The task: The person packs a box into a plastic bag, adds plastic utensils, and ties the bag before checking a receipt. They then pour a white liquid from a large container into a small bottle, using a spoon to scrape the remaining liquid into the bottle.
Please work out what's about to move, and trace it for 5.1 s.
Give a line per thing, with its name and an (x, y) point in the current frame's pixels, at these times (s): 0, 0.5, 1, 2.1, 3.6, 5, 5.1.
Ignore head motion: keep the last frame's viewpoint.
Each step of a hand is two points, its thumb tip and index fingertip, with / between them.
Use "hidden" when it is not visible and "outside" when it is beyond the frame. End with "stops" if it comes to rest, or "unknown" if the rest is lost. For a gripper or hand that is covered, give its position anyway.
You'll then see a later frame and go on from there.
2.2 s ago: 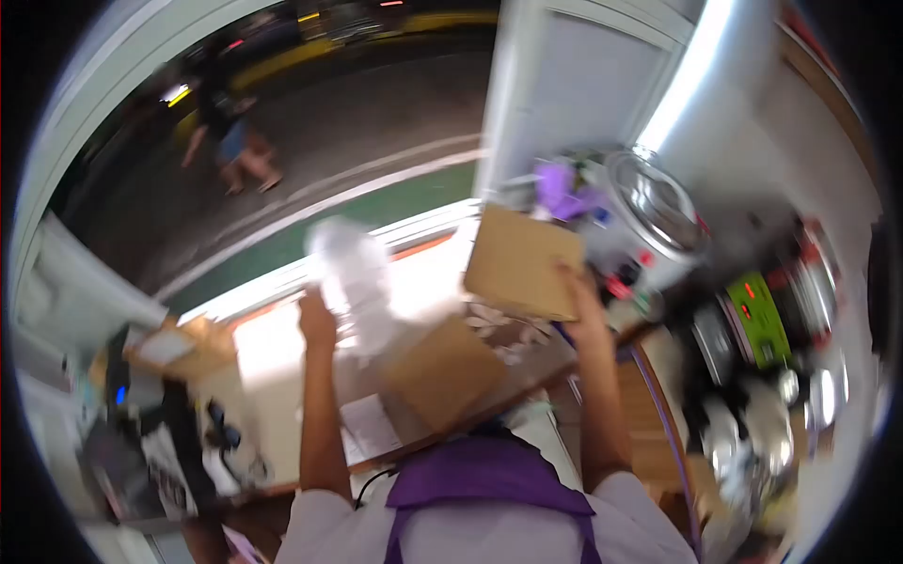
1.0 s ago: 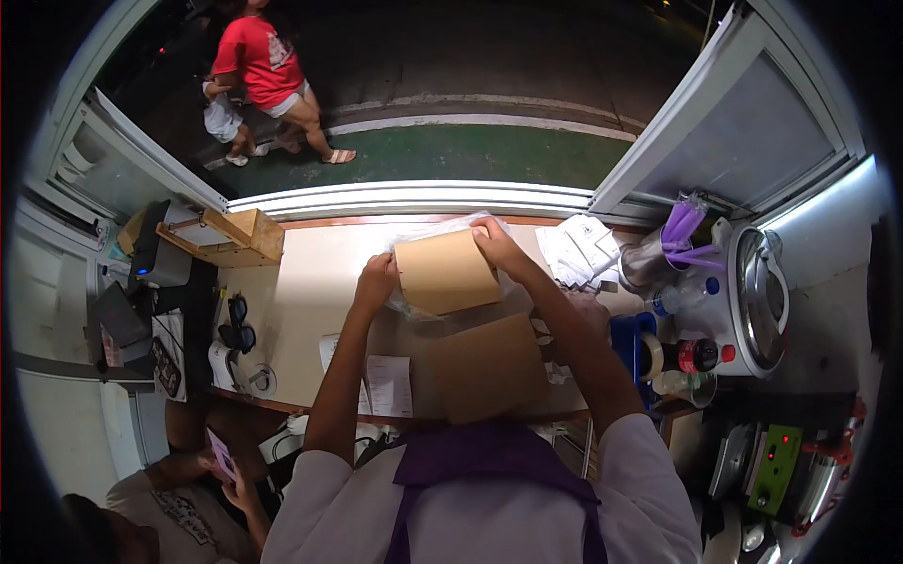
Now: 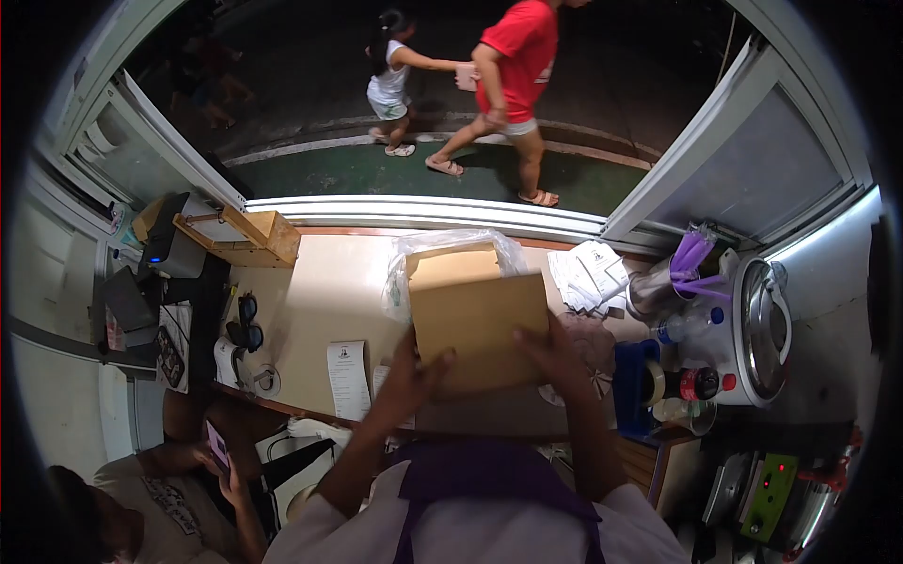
brown cardboard food box: (480, 334) (449, 290) stops
translucent plastic carrier bag: (451, 251) (461, 267) (462, 256) (473, 328) (423, 305) stops
left hand: (452, 353)/(432, 321) (387, 273)/(364, 250) (392, 230)/(392, 223) (329, 267)/(358, 244) unknown
right hand: (511, 334)/(525, 300) (519, 253)/(522, 240) (512, 214)/(513, 207) (621, 321)/(593, 317) (586, 353)/(582, 338) (566, 318)/(558, 301) (570, 343)/(565, 327)

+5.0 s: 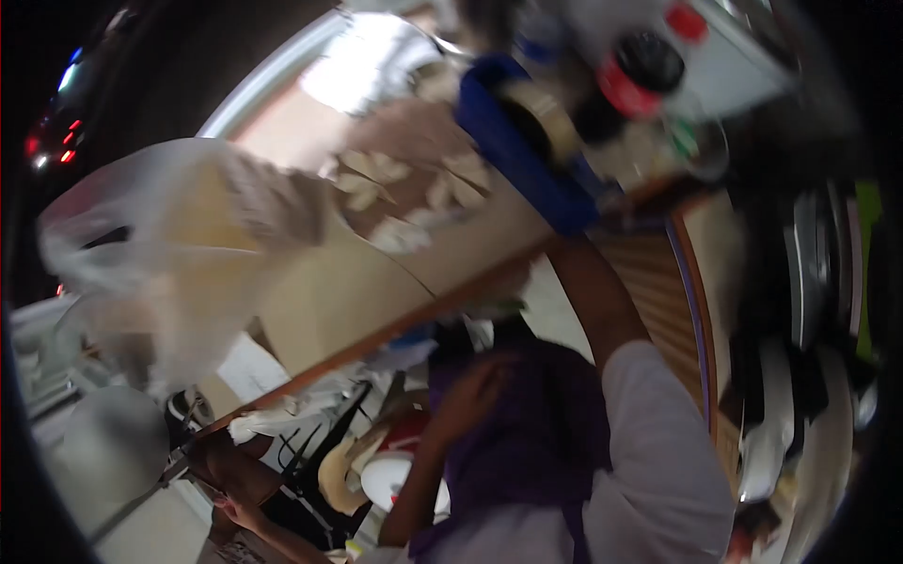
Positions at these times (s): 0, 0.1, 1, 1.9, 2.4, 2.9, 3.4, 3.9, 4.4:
bunch of white plastic utensils: hidden hidden (507, 299) (493, 302) (492, 320) (491, 341) (479, 336) stops
clear plastic bag of cutlery: hidden hidden (482, 266) (472, 266) (469, 282) (465, 299) (453, 297) (453, 299) (447, 305)
left hand: (501, 377)/(508, 360) (516, 362)/(523, 347) (487, 277)/(492, 273) (486, 245)/(488, 240) unknown
right hand: (295, 135)/(274, 127) (355, 155)/(334, 143) (521, 302)/(508, 289) (599, 215)/(592, 202) unknown

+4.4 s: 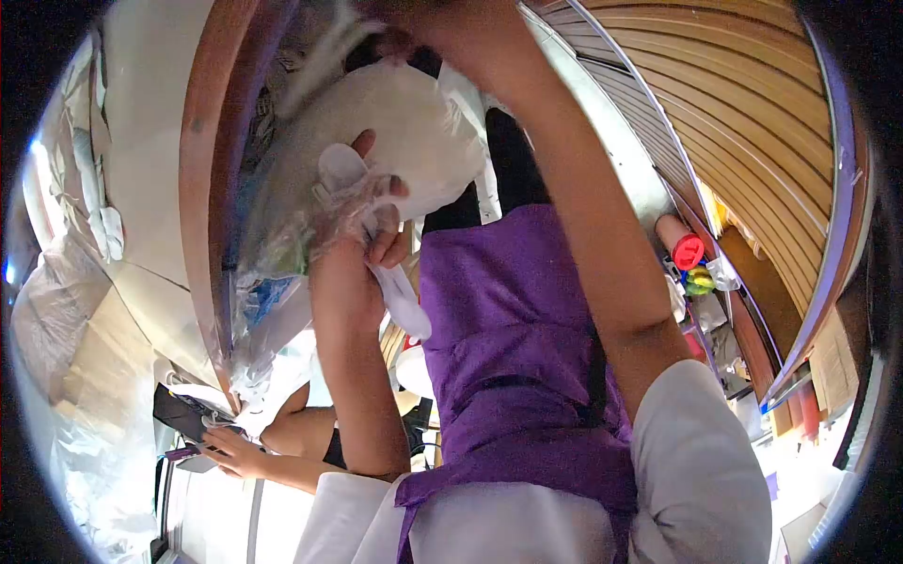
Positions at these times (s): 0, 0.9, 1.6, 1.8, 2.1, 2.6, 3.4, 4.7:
bunch of white plastic utensils: (378, 254) (411, 316) (380, 406) (381, 448) (334, 457) hidden (94, 463) hidden
clear plastic bag of cutlery: (303, 211) (348, 204) (369, 184) (369, 184) (369, 184) hidden hidden hidden
left hand: (368, 185)/(365, 142) (442, 322)/(470, 295) (378, 395)/(397, 345) (370, 441)/(387, 399) (378, 494)/(389, 462) unknown
right hand: outside (203, 133)/(227, 120) outside outside (446, 473)/(454, 373) unknown

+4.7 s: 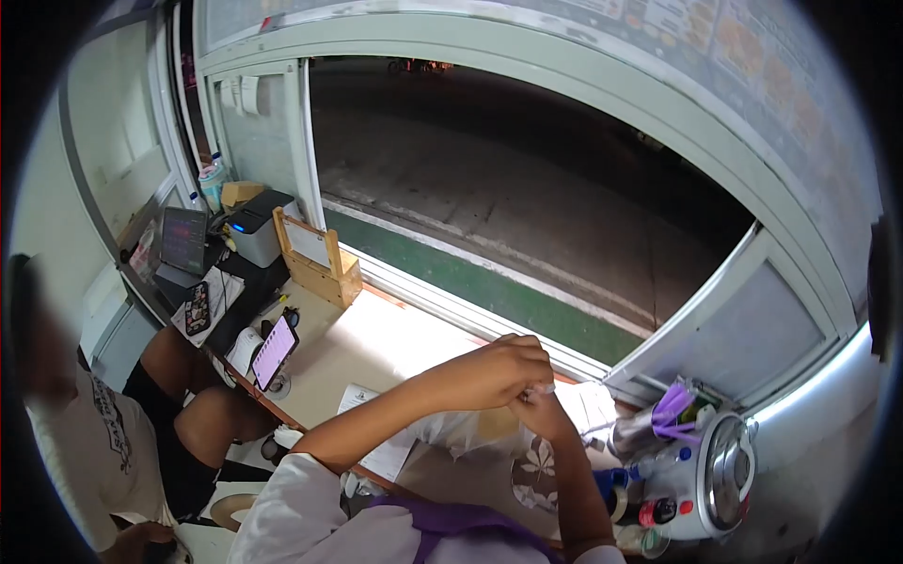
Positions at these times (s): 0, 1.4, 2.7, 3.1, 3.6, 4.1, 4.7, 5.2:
translucent plastic carrier bag: (477, 423) (474, 418) (489, 413) (485, 405) (488, 406) (477, 413) stops
left hand: (525, 384)/(545, 379) (519, 376)/(528, 379) (504, 374)/(498, 384) (514, 378)/(516, 386) (485, 397)/(489, 391) (492, 382)/(496, 375) (436, 338)/(440, 336) (359, 406)/(341, 389)
right hand: (499, 395)/(504, 378) (504, 409)/(502, 404) (523, 361)/(517, 365) (481, 394)/(488, 382) (522, 377)/(509, 377) (503, 408)/(497, 394) (516, 455)/(527, 432) (617, 532)/(621, 531)

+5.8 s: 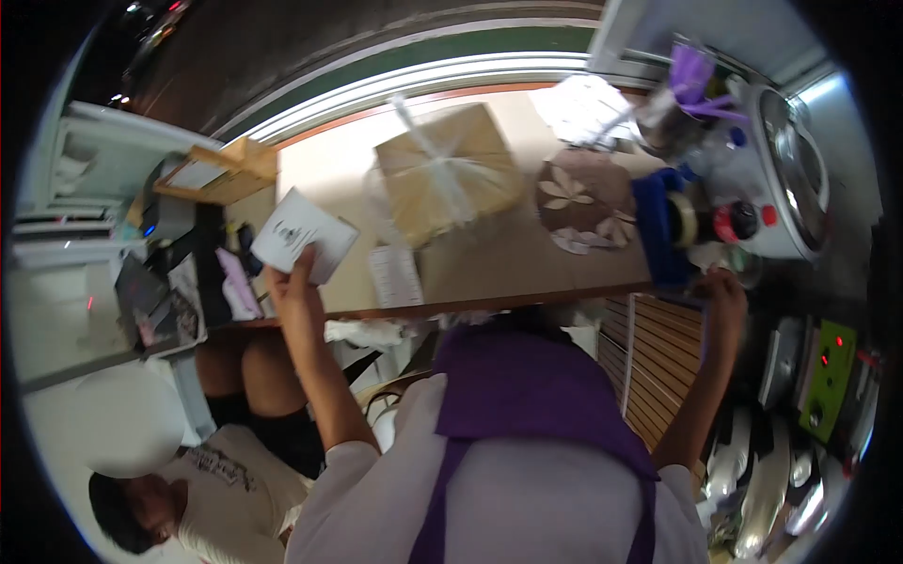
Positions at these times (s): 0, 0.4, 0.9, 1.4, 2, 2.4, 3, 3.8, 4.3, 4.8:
brown cardboard food box: (447, 172) (447, 172) (447, 172) (447, 172) (440, 175) (430, 174) (313, 211) (315, 206) (315, 206) hidden
translucent plastic carrier bag: (443, 172) (443, 172) (443, 172) (443, 172) (454, 171) (439, 171) (312, 213) (309, 207) (309, 207) hidden
white paper receipt: (305, 237) (468, 250) (545, 314) (441, 275) (390, 199) (390, 199) (260, 231) (245, 228) hidden hidden
white paper receipt: (395, 276) (395, 276) (395, 276) (395, 276) (395, 276) (336, 286) (294, 371) (476, 268) (670, 413) outside
left hand: (305, 252)/(287, 234) (468, 275)/(464, 241) (530, 330)/(548, 277) (432, 307)/(421, 253) (357, 274)/(353, 254) (349, 319)/(341, 288) (288, 394)/(289, 350) (438, 294)/(471, 254) (643, 410)/(693, 389) outside
right hand: (713, 269)/(706, 272) (696, 292)/(690, 302) (634, 333)/(635, 334) (432, 239)/(444, 220) (478, 147)/(488, 117) (465, 172)/(489, 145) (325, 216)/(344, 171) (499, 299)/(517, 267) (640, 443)/(681, 412) outside/(654, 563)

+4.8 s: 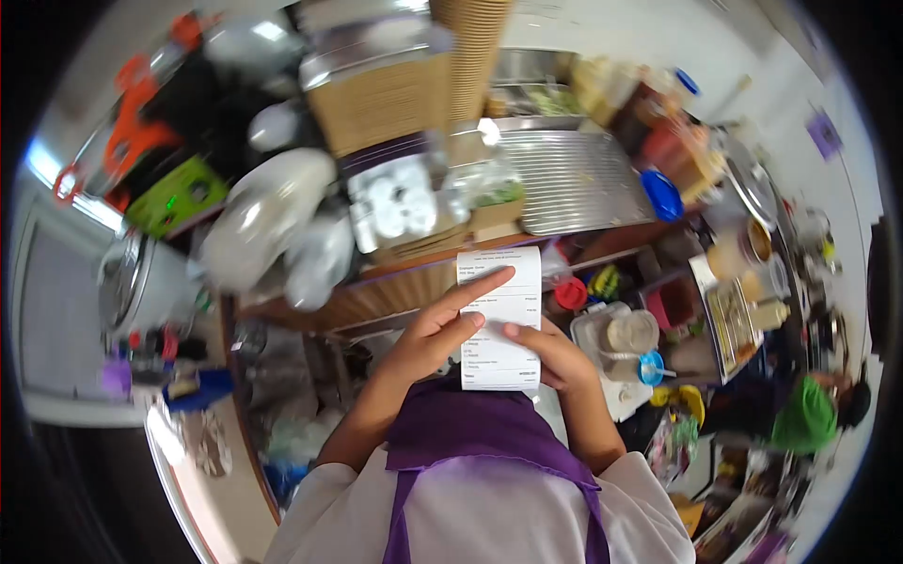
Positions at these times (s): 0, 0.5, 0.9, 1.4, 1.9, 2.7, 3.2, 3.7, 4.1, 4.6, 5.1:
white paper receipt: (499, 319) (605, 189) (567, 47) outside outside hidden hidden hidden hidden hidden hidden
blue plastic funnel: (650, 368) (650, 368) (650, 368) (650, 368) (650, 368) (650, 368) (650, 368) (650, 371) (655, 372) (654, 355) (658, 351)
white plastic spoon: (663, 372) (663, 372) (663, 372) (663, 372) (663, 372) (663, 372) (664, 369) (661, 376) (669, 379) (666, 383) (648, 391)
left hand: (481, 324)/(504, 276) (617, 155)/(623, 138) (549, 37)/(539, 21) (509, 124)/(507, 112) (528, 128)/(519, 116) (657, 238)/(658, 244) (627, 339)/(624, 342) (642, 365)/(636, 368) (645, 366)/(641, 372) (642, 359)/(641, 360) (643, 354)/(642, 352)
right hand: (499, 327)/(486, 299) (604, 227)/(590, 216) (602, 62)/(593, 35) outside outside (658, 377)/(664, 371) (671, 373)/(676, 374) (665, 387)/(666, 385) (672, 393)/(674, 390) (670, 399)/(668, 398) (648, 406)/(646, 403)

